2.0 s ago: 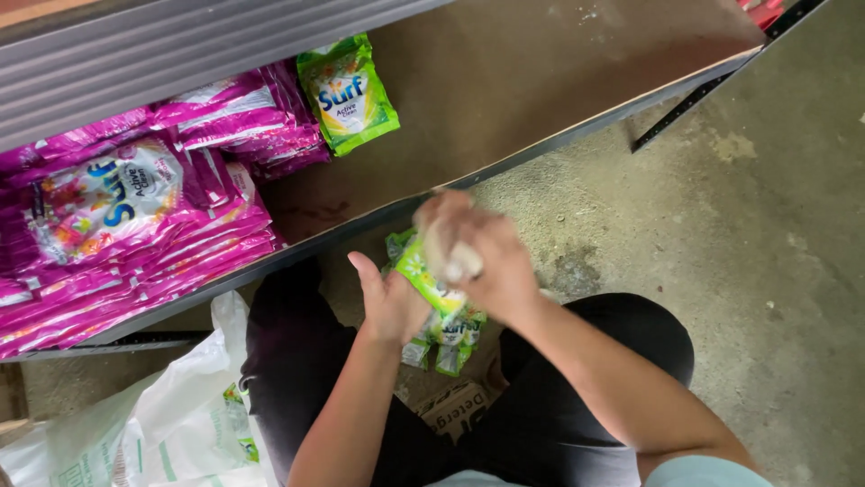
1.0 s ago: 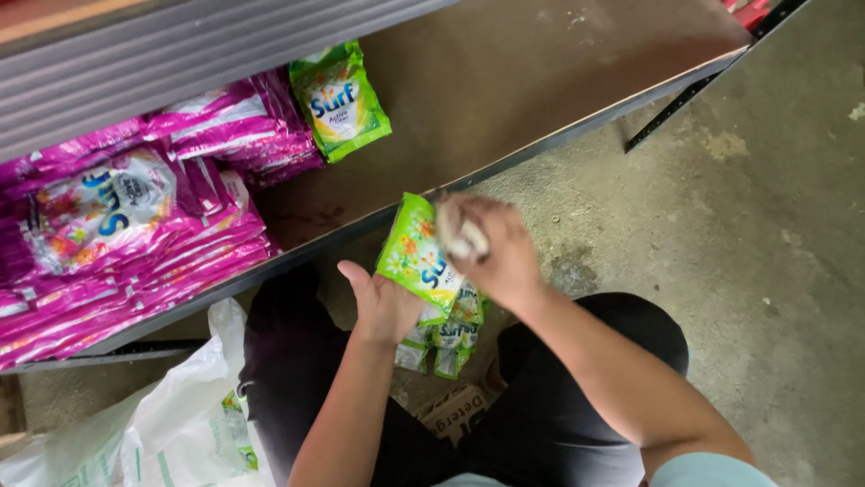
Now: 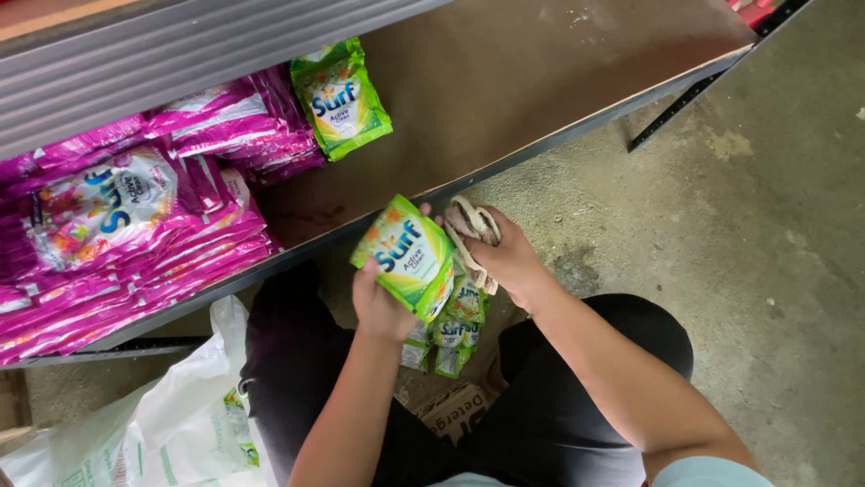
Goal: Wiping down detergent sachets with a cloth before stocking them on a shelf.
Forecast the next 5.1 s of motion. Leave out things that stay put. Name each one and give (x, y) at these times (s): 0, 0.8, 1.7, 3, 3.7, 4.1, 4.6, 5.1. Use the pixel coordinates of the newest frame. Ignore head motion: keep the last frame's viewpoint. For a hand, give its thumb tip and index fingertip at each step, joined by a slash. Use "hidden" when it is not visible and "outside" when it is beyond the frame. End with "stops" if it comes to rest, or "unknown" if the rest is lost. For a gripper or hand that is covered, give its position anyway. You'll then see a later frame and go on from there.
beige wiping cloth: (472, 235) (439, 246) (454, 246) (484, 223) (548, 245) (484, 312) (492, 304) (513, 287)
strip of green Surf sachets: (406, 256) (419, 282) (412, 258) (415, 256) (398, 255) (412, 269) (434, 279) (443, 278)
left hand: (369, 260)/(409, 211) (377, 246)/(446, 223) (342, 243)/(419, 218) (341, 242)/(427, 209) (323, 238)/(400, 202) (362, 288)/(403, 208) (399, 305)/(446, 229) (415, 340)/(456, 282)
right hand: (466, 244)/(462, 213) (431, 278)/(437, 234) (442, 277)/(457, 233) (471, 251)/(483, 203) (577, 264)/(518, 210) (500, 332)/(456, 284) (510, 312)/(466, 242) (527, 301)/(478, 240)

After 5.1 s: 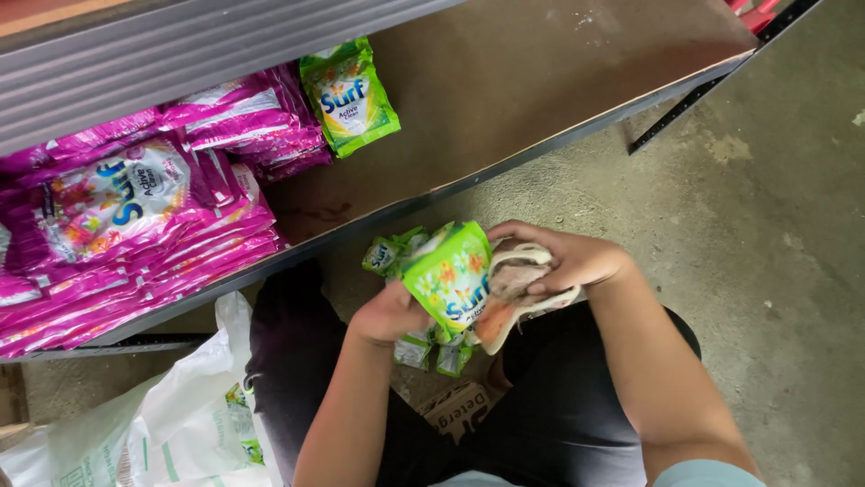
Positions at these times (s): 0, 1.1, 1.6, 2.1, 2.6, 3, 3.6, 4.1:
beige wiping cloth: (518, 287) (454, 236) (458, 245) (477, 229) (477, 226) (413, 267) (438, 244) (440, 241)
strip of green Surf sachets: (447, 277) (425, 274) (415, 250) (409, 247) (416, 249) (393, 239) (401, 249) (414, 269)
left hand: (419, 339)/(460, 282) (369, 258)/(427, 265) (332, 258)/(402, 217) (330, 247)/(385, 216) (373, 234)/(409, 209) (349, 243)/(408, 220) (360, 232)/(412, 216) (436, 283)/(445, 288)
right hand: (532, 300)/(483, 240) (435, 261)/(442, 223) (445, 254)/(453, 224) (459, 247)/(477, 208) (468, 240)/(489, 202) (409, 310)/(409, 287) (427, 273)/(428, 252) (432, 276)/(441, 235)

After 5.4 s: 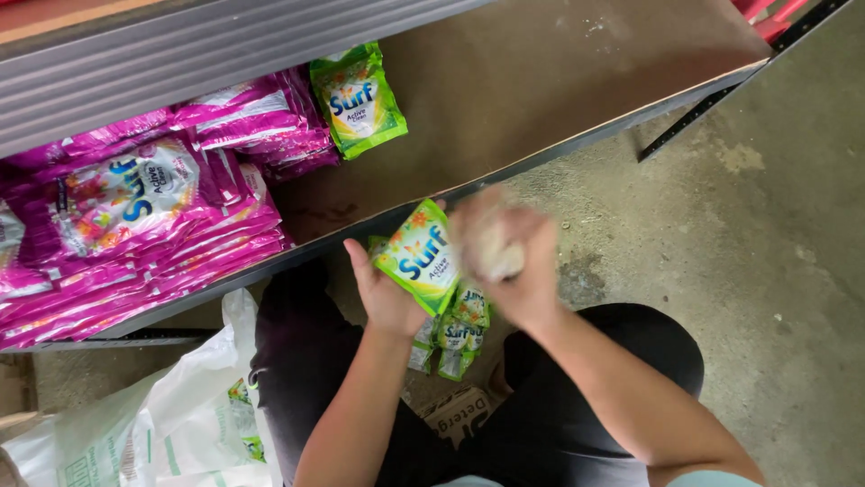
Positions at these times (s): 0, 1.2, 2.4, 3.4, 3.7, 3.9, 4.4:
beige wiping cloth: (487, 238) (467, 214) (490, 345) (453, 289) (479, 276) (562, 308) (485, 245)
strip of green Surf sachets: (420, 257) (412, 256) (418, 253) (464, 253) (421, 259) (492, 252) (439, 252)
left hand: (343, 247)/(433, 207) (376, 235)/(411, 204) (402, 248)/(426, 227) (465, 332)/(444, 262) (482, 391)/(471, 336) (408, 350)/(399, 298) (429, 244)/(477, 213)
right hand: (449, 261)/(494, 241) (470, 243)/(473, 207) (518, 309)/(456, 282) (442, 279)/(452, 249) (506, 251)/(476, 237) (569, 275)/(530, 263) (494, 225)/(472, 216)

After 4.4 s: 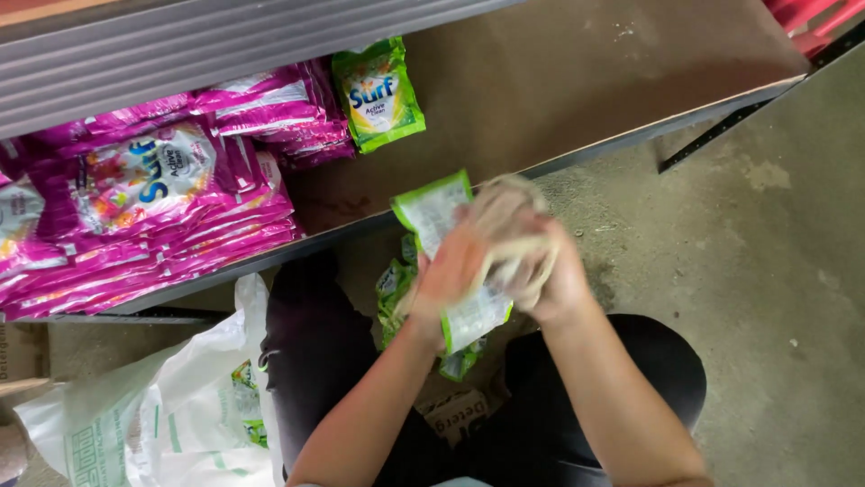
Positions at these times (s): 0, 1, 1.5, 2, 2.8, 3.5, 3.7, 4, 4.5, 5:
beige wiping cloth: (495, 246) (462, 251) (528, 209) (519, 203) (497, 223) (445, 243) (416, 280) (481, 222) (469, 237) (467, 241)
strip of green Surf sachets: (449, 250) (444, 244) (467, 264) (455, 258) (457, 272) (423, 241) (418, 229) (419, 248) (395, 239) (403, 243)
left hand: (439, 241)/(490, 215) (461, 288)/(442, 233) (462, 266)/(463, 226) (443, 270)/(448, 244) (449, 267)/(456, 234) (414, 235)/(439, 230) (389, 231)/(433, 232) (382, 233)/(426, 227) (348, 228)/(392, 213) (361, 234)/(400, 215)
right hand: (505, 228)/(484, 217) (449, 257)/(461, 223) (517, 207)/(538, 183) (510, 205)/(528, 184) (482, 225)/(502, 199) (428, 251)/(445, 216) (392, 301)/(407, 257) (462, 234)/(461, 212) (460, 239)/(473, 222) (453, 244)/(461, 230)

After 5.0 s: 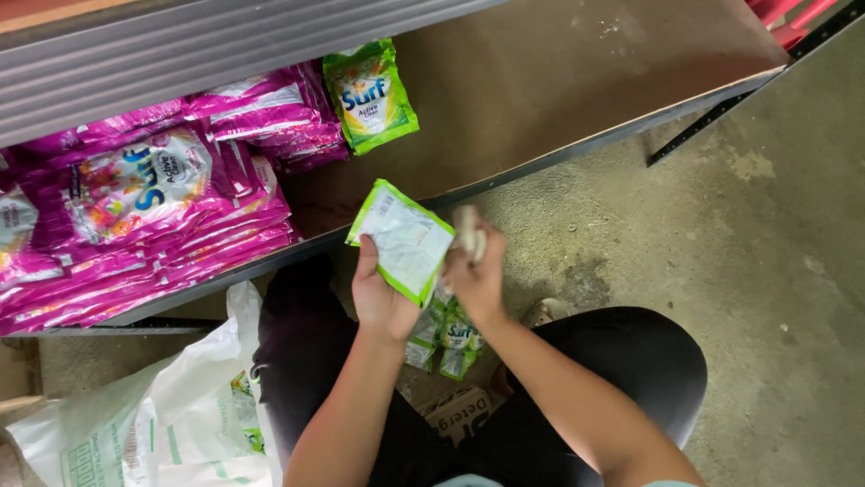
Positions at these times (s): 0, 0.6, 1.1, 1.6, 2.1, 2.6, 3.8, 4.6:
beige wiping cloth: (466, 238) (455, 273) (469, 228) (478, 261) (484, 285) (469, 281) (568, 196) (453, 245)
strip of green Surf sachets: (401, 242) (405, 234) (483, 304) (441, 274) (435, 264) (416, 256) (469, 256) (444, 228)
left hand: (359, 235)/(398, 214) (369, 233)/(410, 220) (460, 313)/(497, 291) (404, 242)/(442, 218) (411, 227)/(432, 216) (383, 222)/(404, 232) (467, 290)/(458, 243) (460, 301)/(467, 268)
right hand: (453, 242)/(461, 227) (435, 282)/(462, 255) (488, 197)/(477, 233) (454, 268)/(428, 256) (470, 233)/(451, 261) (446, 308)/(425, 266) (575, 170)/(577, 165) (439, 263)/(449, 224)

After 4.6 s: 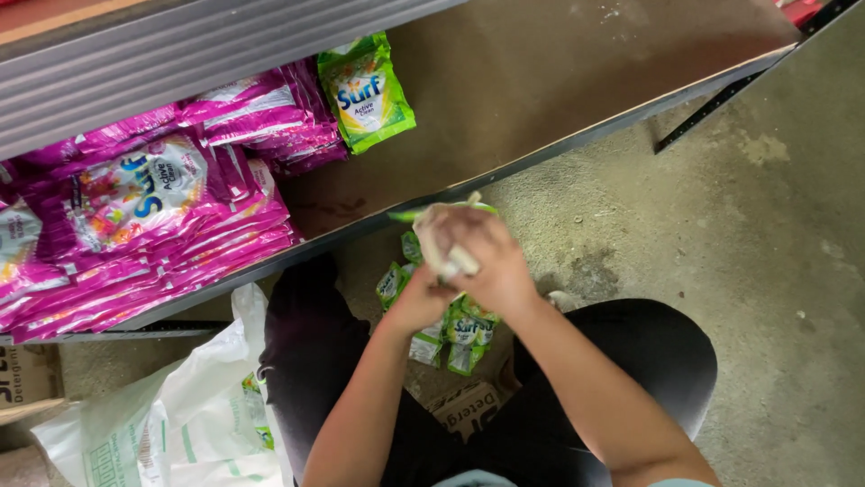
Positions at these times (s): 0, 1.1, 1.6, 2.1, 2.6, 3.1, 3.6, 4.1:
beige wiping cloth: (446, 241) (429, 250) (421, 251) (456, 231) (436, 254) (501, 213) (480, 225) (496, 210)
strip of green Surf sachets: (439, 223) (438, 225) (426, 220) (409, 229) (410, 224) (408, 230) (416, 237) (430, 242)
left hand: (459, 297)/(464, 263) (445, 295)/(421, 227) (408, 288)/(418, 205) (378, 277)/(372, 190) (377, 277)/(375, 204) (373, 275)/(363, 196) (450, 245)/(379, 202) (440, 258)/(380, 203)
right hand: (433, 259)/(441, 219) (430, 271)/(424, 230) (418, 266)/(418, 238) (441, 242)/(464, 214) (425, 241)/(426, 279) (529, 193)/(502, 184) (482, 219)/(484, 209) (483, 214)/(499, 192)

